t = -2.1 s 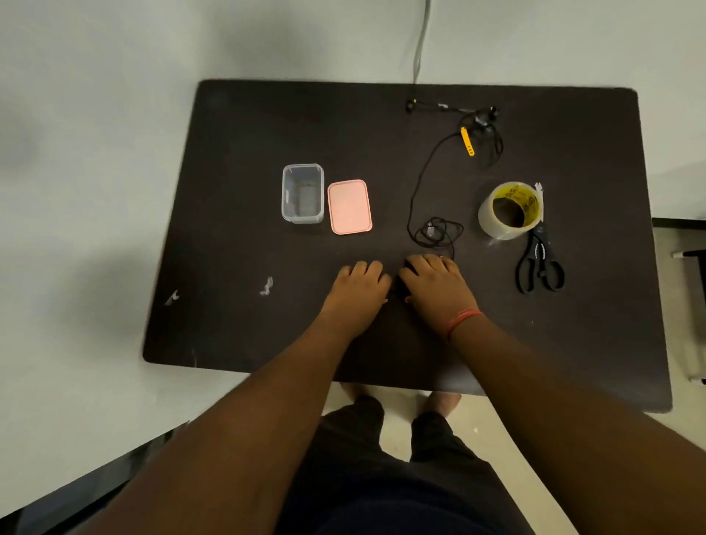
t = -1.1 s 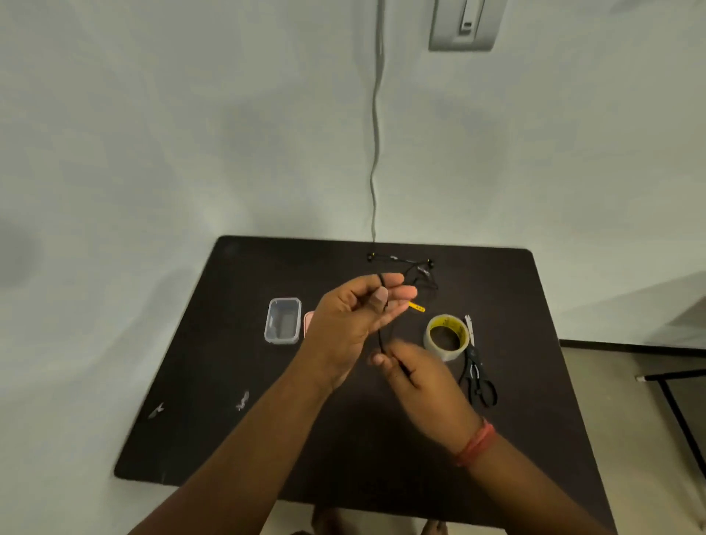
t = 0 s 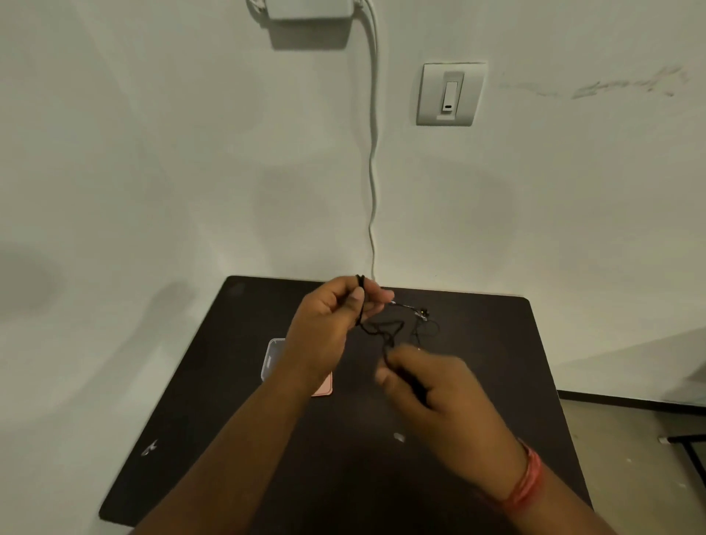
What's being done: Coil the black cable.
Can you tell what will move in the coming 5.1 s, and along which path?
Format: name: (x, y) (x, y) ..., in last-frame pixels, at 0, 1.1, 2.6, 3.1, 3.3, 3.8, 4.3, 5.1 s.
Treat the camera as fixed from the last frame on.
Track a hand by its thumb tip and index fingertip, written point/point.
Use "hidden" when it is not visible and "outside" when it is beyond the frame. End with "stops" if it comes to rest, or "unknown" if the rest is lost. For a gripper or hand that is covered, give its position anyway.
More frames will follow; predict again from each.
black cable with yellow tie: (377, 325) (350, 325) (388, 332) (375, 332) (395, 342) (364, 308) (386, 332) (368, 295)
left hand: (357, 291)/(379, 290) (337, 284)/(357, 287) (376, 320)/(397, 319) (371, 334)/(386, 332) (383, 352)/(405, 353) (357, 301)/(377, 296) (376, 323)/(394, 327) (357, 278)/(377, 278)
right hand: (376, 372)/(389, 391) (364, 386)/(379, 411) (384, 350)/(374, 357) (383, 330)/(382, 332) (398, 287)/(398, 292) (362, 382)/(373, 397) (386, 306)/(388, 313) (366, 356)/(367, 364)

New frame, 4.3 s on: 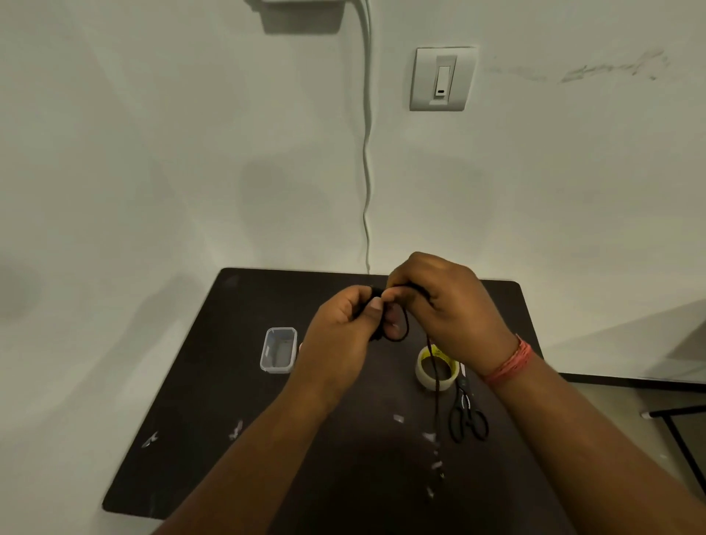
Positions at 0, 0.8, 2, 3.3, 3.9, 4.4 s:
black cable with yellow tie: (386, 312) (367, 277) (374, 309) (367, 293) (387, 333) (400, 388)
left hand: (378, 300)/(396, 304) (358, 258)/(378, 257) (374, 300)/(388, 301) (372, 292)/(377, 284) (388, 321)/(400, 324) (390, 370)/(413, 369)
right hand: (388, 283)/(390, 290) (370, 332)/(371, 340) (386, 325)/(384, 325) (375, 331)/(367, 321) (392, 334)/(383, 316) (390, 366)/(389, 351)

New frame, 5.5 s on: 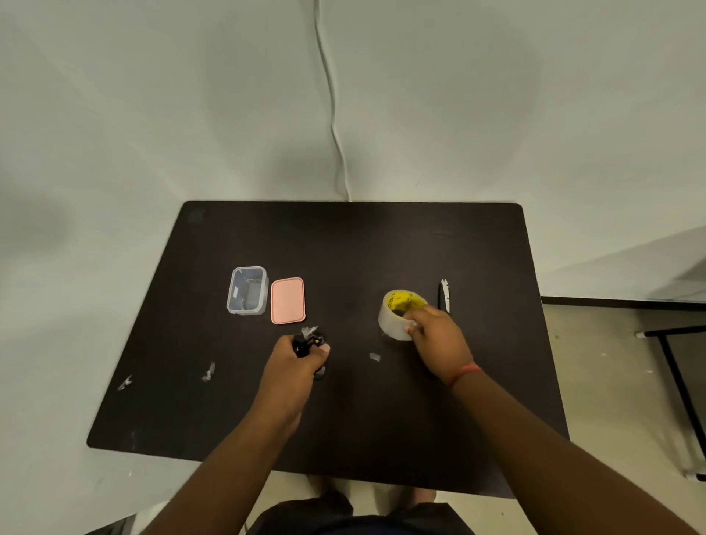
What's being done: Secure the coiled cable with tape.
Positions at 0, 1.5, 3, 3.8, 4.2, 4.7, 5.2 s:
black cable with yellow tie: (310, 345) (320, 323) (342, 339) (331, 353) (307, 326) (302, 302) (297, 293)
roll of clear tape: (402, 313) (346, 341) (384, 356) (373, 359) (348, 320) (340, 294) (334, 280)
black-handled scissors: (445, 298) (445, 298) (445, 298) (443, 333) (420, 357) (330, 395) (327, 380)
left hand: (324, 345)/(316, 339) (329, 323)/(321, 309) (349, 338)/(346, 330) (338, 344)/(343, 348) (315, 317)/(323, 317) (306, 288)/(312, 288) (301, 278)/(308, 276)
right hand: (409, 324)/(404, 318) (349, 322)/(352, 322) (418, 339)/(415, 326) (439, 366)/(455, 366) (424, 370)/(410, 392) (353, 435)/(344, 459) (351, 413)/(336, 445)

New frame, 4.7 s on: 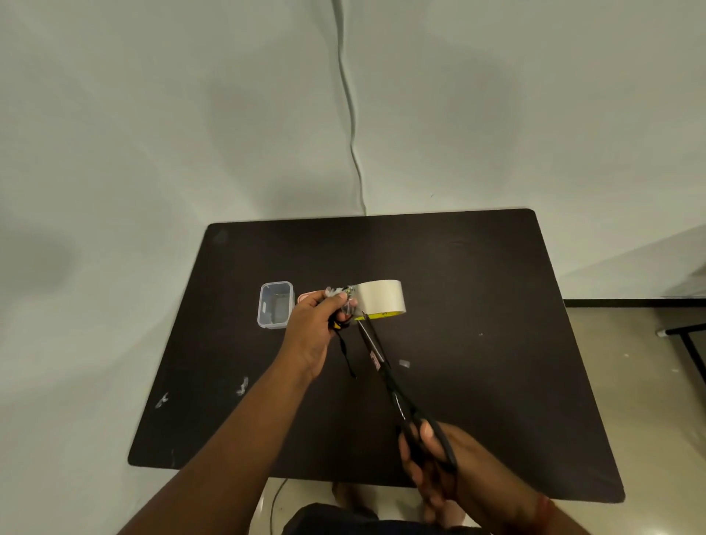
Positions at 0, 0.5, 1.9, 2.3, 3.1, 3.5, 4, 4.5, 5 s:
black cable with yellow tie: (340, 310) (336, 301) (356, 303) (361, 307) (363, 311) (366, 314) (355, 347) (358, 361) (365, 362)
roll of clear tape: (381, 299) (375, 285) (396, 290) (402, 296) (400, 298) (396, 297) (378, 341) (385, 356) (389, 356)
black-handled scissors: (394, 386) (388, 374) (398, 369) (400, 367) (396, 371) (397, 369) (442, 404) (465, 331) (457, 330)
left hand: (343, 296)/(349, 296) (338, 287)/(345, 285) (361, 290)/(368, 289) (366, 297)/(371, 298) (367, 300)/(373, 301) (373, 305)/(375, 305) (360, 341)/(361, 341) (364, 355)/(365, 357) (372, 356)/(372, 358)
right hand: (411, 428)/(398, 455) (404, 408)/(389, 442) (405, 405)/(395, 432) (405, 401)/(395, 428) (395, 405)/(390, 431) (395, 401)/(392, 428) (451, 435)/(459, 456) (463, 356)/(481, 358) (451, 357)/(465, 346)

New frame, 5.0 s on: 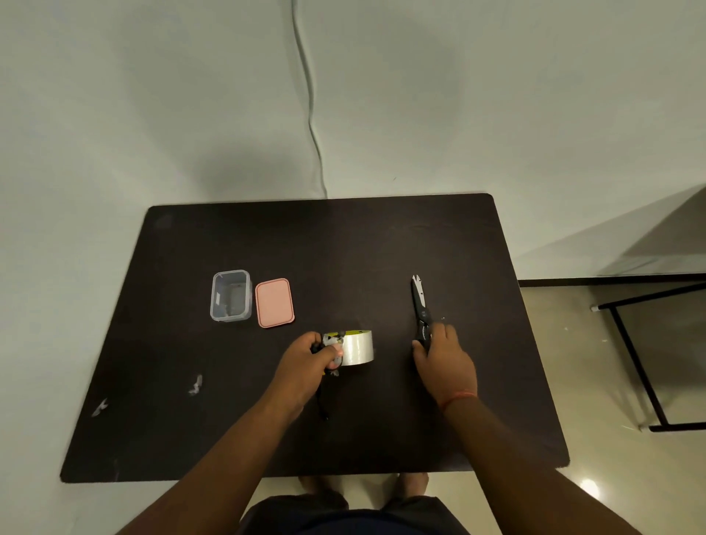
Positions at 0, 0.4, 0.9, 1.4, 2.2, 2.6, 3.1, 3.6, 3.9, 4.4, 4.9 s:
black cable with yellow tie: (329, 353) (335, 355) (319, 356) (309, 339) (324, 348) (346, 356) (396, 371) (392, 356) (360, 345) (319, 331) (334, 309)
roll of clear tape: (354, 346) (360, 339) (392, 305) stops
left hand: (336, 347)/(336, 348) (347, 351)/(346, 354) (323, 351)/(331, 352) (316, 331)/(324, 333) (330, 339)/(338, 345) (350, 348)/(366, 346) (396, 350)/(411, 361) (386, 335)/(384, 347) (362, 319)/(375, 329) (320, 291)/(338, 317) (331, 282)/(328, 310)
right hand: (415, 342)/(428, 331) (364, 353)/(368, 344) (399, 328)/(391, 319) (327, 342)/(326, 347) (338, 356)/(340, 349) (354, 369)/(353, 360) (403, 360)/(408, 367) (403, 337)/(411, 336) (363, 328)/(366, 325) (326, 315)/(319, 320) (327, 319)/(345, 277)

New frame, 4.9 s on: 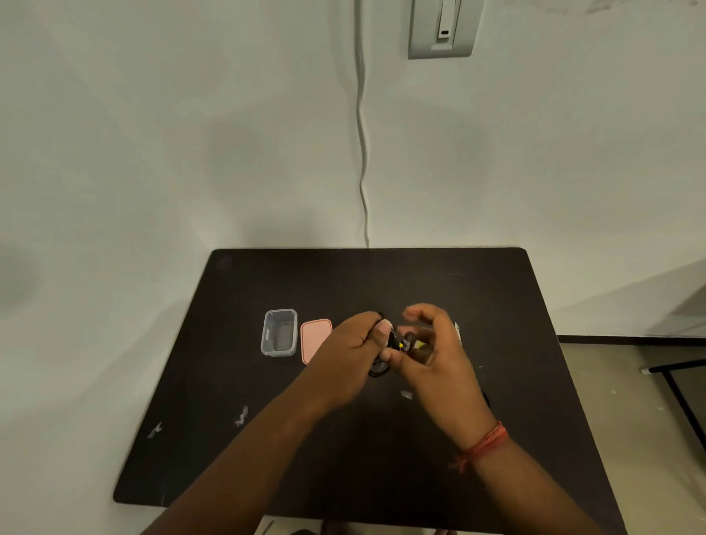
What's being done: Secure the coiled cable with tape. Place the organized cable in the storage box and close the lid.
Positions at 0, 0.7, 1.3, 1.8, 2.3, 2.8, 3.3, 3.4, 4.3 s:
black cable with yellow tie: (389, 345) (455, 344) (413, 364) (336, 356) (271, 325) (274, 313) (277, 324) stops
left hand: (387, 321)/(386, 346) (445, 333)/(435, 346) (393, 339)/(395, 367) (328, 327)/(328, 345) (265, 311)/(277, 322) (269, 305)/(262, 311) (277, 315)/(271, 310) (274, 318)/(272, 313) (268, 323)/(270, 323)
right hand: (382, 354)/(399, 318) (433, 357)/(392, 378) (401, 372)/(392, 378) (337, 363)/(331, 364) (273, 326)/(269, 330) (273, 311)/(281, 309) (287, 326)/(286, 315) (283, 327)/(284, 317) (283, 321)/(282, 314)

